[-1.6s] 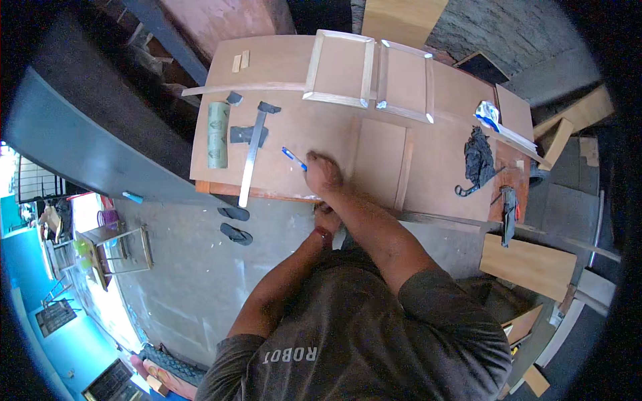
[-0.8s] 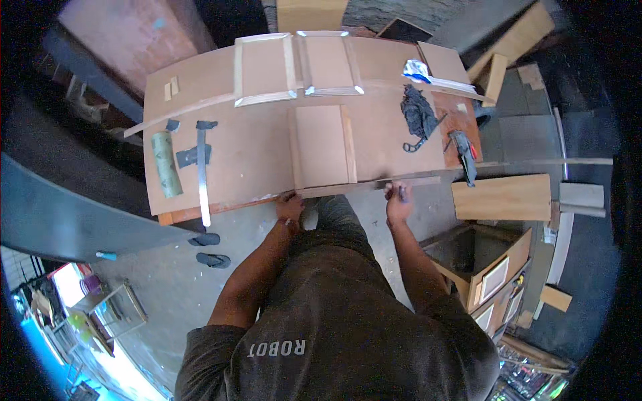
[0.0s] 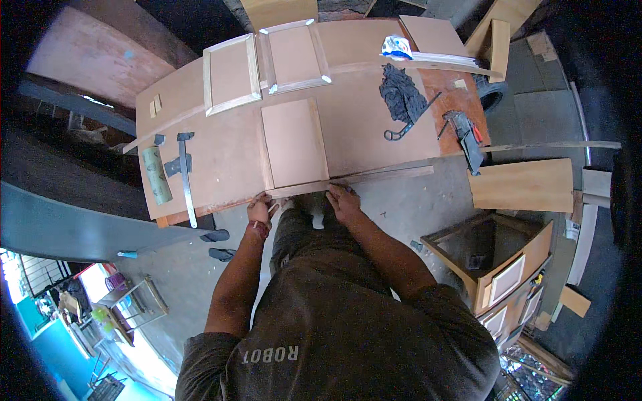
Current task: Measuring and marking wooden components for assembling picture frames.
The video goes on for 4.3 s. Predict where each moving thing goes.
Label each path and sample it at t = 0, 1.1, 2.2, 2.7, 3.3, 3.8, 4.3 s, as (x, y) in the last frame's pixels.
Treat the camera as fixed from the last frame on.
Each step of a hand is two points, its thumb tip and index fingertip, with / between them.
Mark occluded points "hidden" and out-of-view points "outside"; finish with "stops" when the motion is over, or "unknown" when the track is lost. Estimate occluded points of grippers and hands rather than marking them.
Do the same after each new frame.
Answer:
left hand: (265, 196)/(266, 191) (292, 192)/(298, 194) (299, 191)/(302, 191) (308, 188)/(312, 188) (306, 187)/(310, 188) (309, 187)/(314, 187) (321, 194)/(315, 187)

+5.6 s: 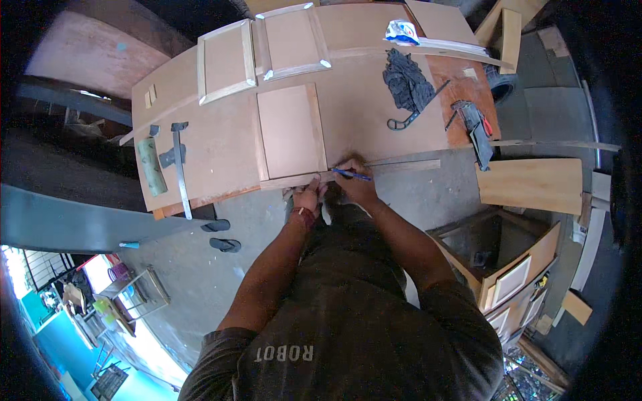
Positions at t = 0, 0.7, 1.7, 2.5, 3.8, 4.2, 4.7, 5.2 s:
blue pen: (351, 174) (346, 179) (347, 179) (342, 181) (347, 181) (346, 182) (368, 169) (363, 180)
right hand: (336, 175)/(340, 171) (333, 180)/(338, 173) (333, 180)/(338, 173) (330, 183)/(335, 174) (334, 187)/(338, 178) (335, 190)/(339, 181) (352, 163)/(351, 153) (362, 172)/(356, 159)

